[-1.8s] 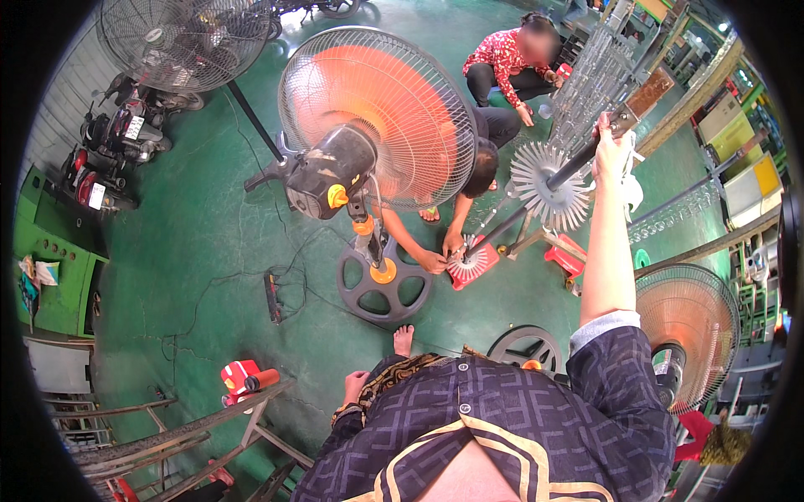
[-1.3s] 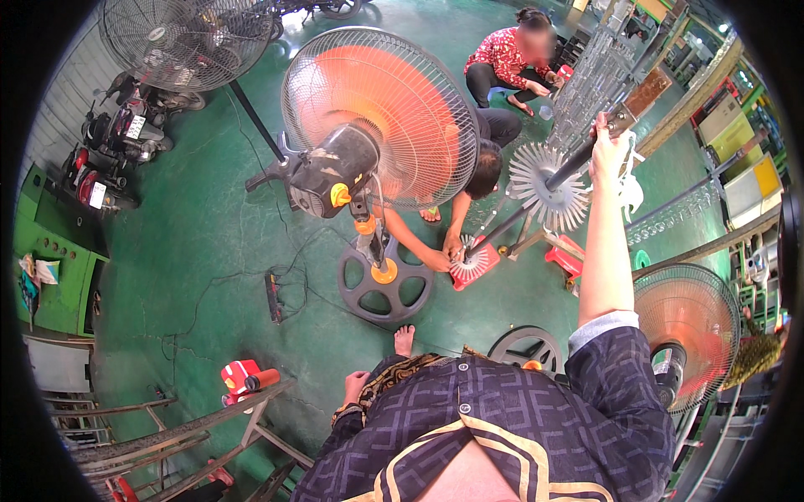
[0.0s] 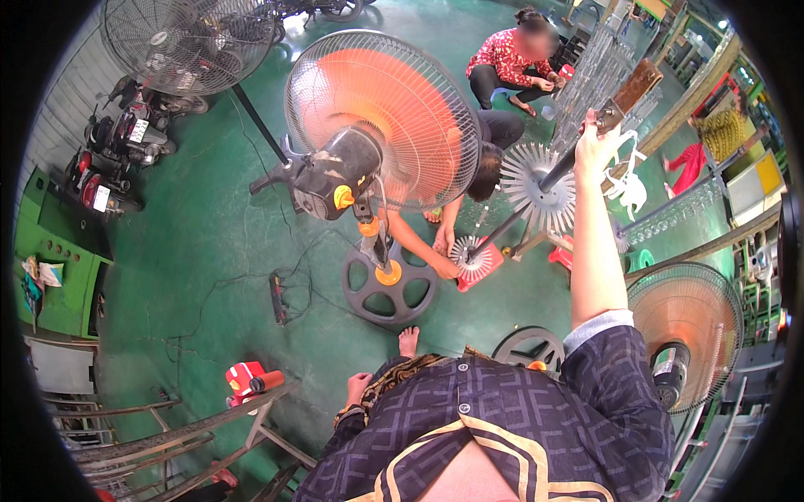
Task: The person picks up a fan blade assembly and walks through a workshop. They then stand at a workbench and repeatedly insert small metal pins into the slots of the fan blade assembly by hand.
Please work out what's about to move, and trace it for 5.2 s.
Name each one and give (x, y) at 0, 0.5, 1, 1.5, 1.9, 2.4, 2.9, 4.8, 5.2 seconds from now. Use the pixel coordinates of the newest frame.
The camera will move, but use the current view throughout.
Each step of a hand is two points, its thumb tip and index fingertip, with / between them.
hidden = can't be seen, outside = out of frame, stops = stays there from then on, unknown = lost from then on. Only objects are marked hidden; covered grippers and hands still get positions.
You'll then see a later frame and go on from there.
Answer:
right hand: (589, 109)/(597, 111) (589, 122)/(609, 118) (574, 120)/(596, 111) (567, 120)/(589, 109) (588, 126)/(610, 116) (590, 129)/(613, 119) (576, 123)/(598, 113) stops

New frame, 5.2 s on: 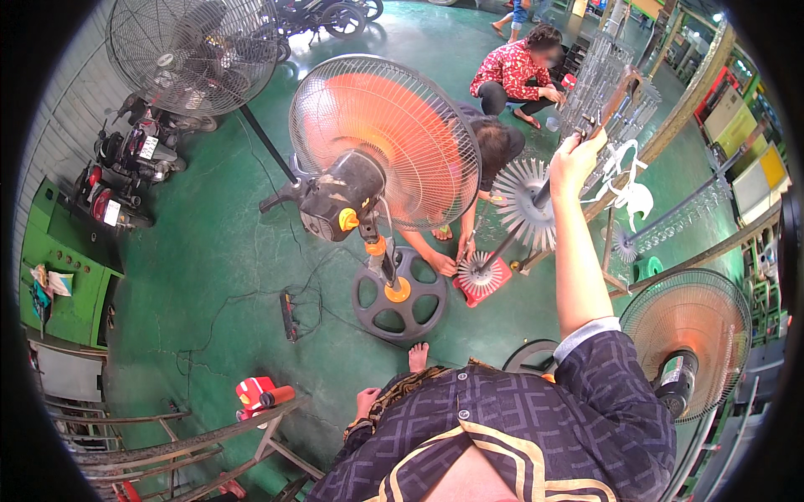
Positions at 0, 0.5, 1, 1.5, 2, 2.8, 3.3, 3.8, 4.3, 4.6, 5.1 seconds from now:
metal pole rack with two spoked discs and copper hook: (538, 202) (536, 204) (539, 203) (557, 207) (561, 208) (564, 214) stops
left hand: (379, 390)/(378, 390) (379, 391)/(377, 392) (377, 393)/(375, 393) (398, 338)/(396, 338) (498, 223)/(493, 201) (514, 215)/(512, 203) stops
right hand: (578, 134)/(599, 123) (575, 135)/(598, 123) (580, 139)/(602, 127) (603, 143)/(620, 136) (607, 151)/(623, 141) (609, 159)/(633, 148) (613, 162)/(628, 150) (617, 163)/(628, 151) (616, 163)/(632, 151) (614, 163)/(624, 153) (612, 160)/(623, 150)

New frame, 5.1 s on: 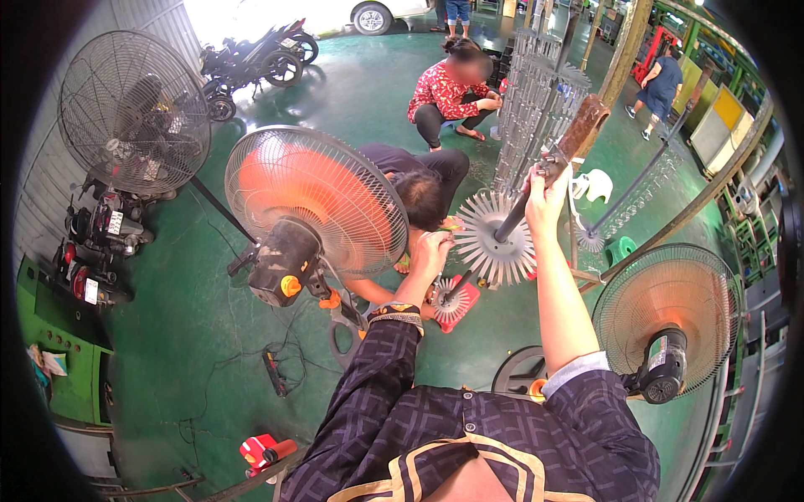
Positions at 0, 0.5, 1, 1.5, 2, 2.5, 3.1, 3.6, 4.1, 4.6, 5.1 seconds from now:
left hand: (451, 244)/(448, 236) (450, 243)/(448, 237) (449, 248)/(447, 242) (451, 244)/(450, 240) (451, 243)/(450, 238) (453, 252)/(447, 235) (383, 417)/(379, 417) (385, 407)/(383, 406) stops

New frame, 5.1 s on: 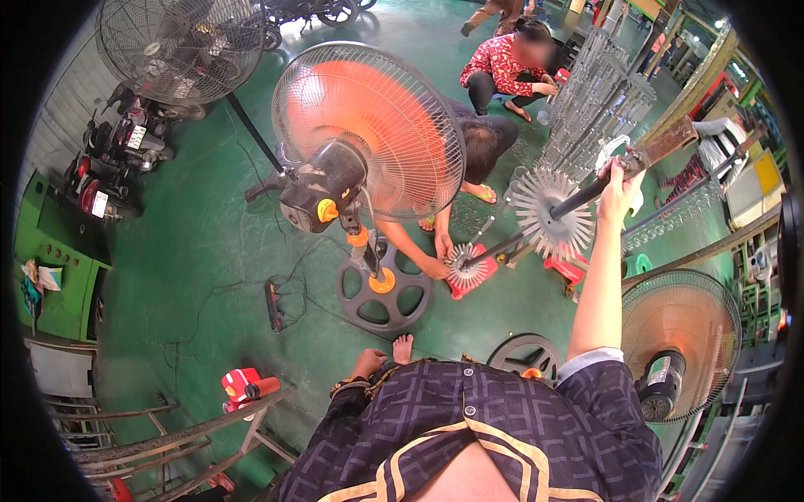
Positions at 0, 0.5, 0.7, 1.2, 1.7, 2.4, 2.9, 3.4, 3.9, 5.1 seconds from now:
metal pole rack with two spoked discs and copper hook: (555, 213) (539, 206) (542, 207) (550, 212) (551, 210) (550, 210) (550, 210) (550, 212) (549, 215) (570, 312)
left hand: (385, 358)/(383, 356) (384, 361)/(381, 359) (384, 360)/(382, 359) (385, 358)/(383, 357) (386, 359)/(384, 357) (386, 359)/(384, 357) (386, 359)/(384, 357) (386, 359)/(383, 357) (385, 360)/(382, 357) (360, 362)/(358, 360)
right hand: (616, 159)/(627, 148) (591, 141)/(602, 129) (595, 144)/(605, 132) (610, 153)/(621, 142) (609, 152)/(619, 142) (607, 151)/(616, 140) (609, 152)/(617, 141) (607, 153)/(617, 142) (605, 158)/(616, 147) (637, 301)/(639, 307)

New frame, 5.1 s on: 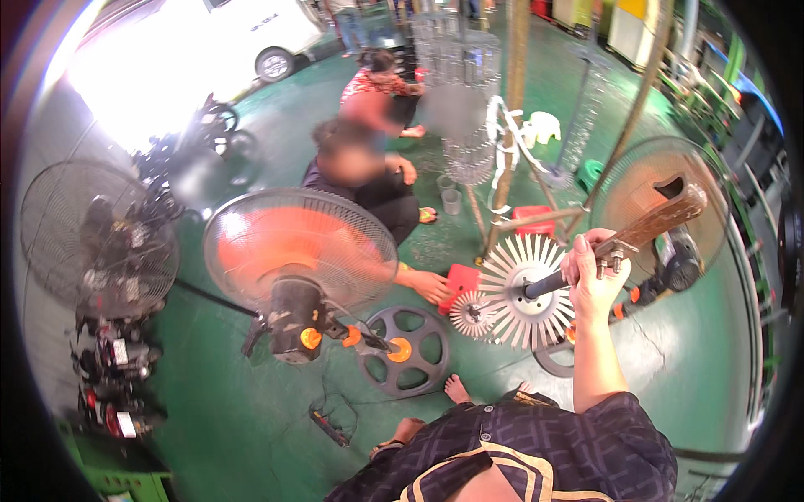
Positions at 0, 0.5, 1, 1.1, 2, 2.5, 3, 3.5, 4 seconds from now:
metal pole rack with two spoked discs and copper hook: (529, 291) (632, 402) (680, 466) (681, 473) (703, 466) (736, 434) hidden hidden hidden
left hand: (424, 427)/(422, 426) (445, 412)/(444, 410) (463, 395)/(463, 395) (480, 388)/(479, 387) (614, 397)/(614, 397) (631, 367)/(631, 365) (712, 337)/(712, 336) (730, 339)/(730, 339) (715, 335)/(713, 335)
right hand: (578, 239)/(585, 240) (706, 378)/(702, 380) (707, 459)/(700, 466) (705, 464)/(696, 472) (713, 470)/(707, 476) unknown

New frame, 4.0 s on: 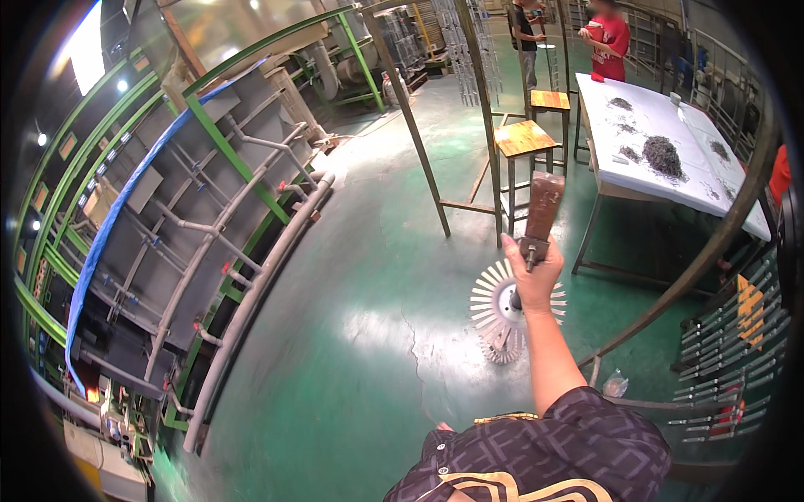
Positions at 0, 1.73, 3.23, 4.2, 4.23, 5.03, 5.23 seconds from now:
metal pole rack with two spoked discs and copper hook: (516, 301) (365, 113) (403, 86) (412, 102) (413, 102) (407, 78) (409, 80)
left hand: (412, 465)/(413, 466) (329, 230)/(330, 233) (383, 128)/(383, 130) (415, 106)/(420, 106) (415, 108)/(420, 108) (437, 53)/(439, 51) (446, 6)/(450, 4)
right hand: (508, 240)/(522, 241) (380, 90)/(383, 88) (411, 71)/(411, 73) (420, 91)/(419, 94) (420, 92)/(418, 95) (409, 74)/(406, 74) (410, 75)/(408, 75)

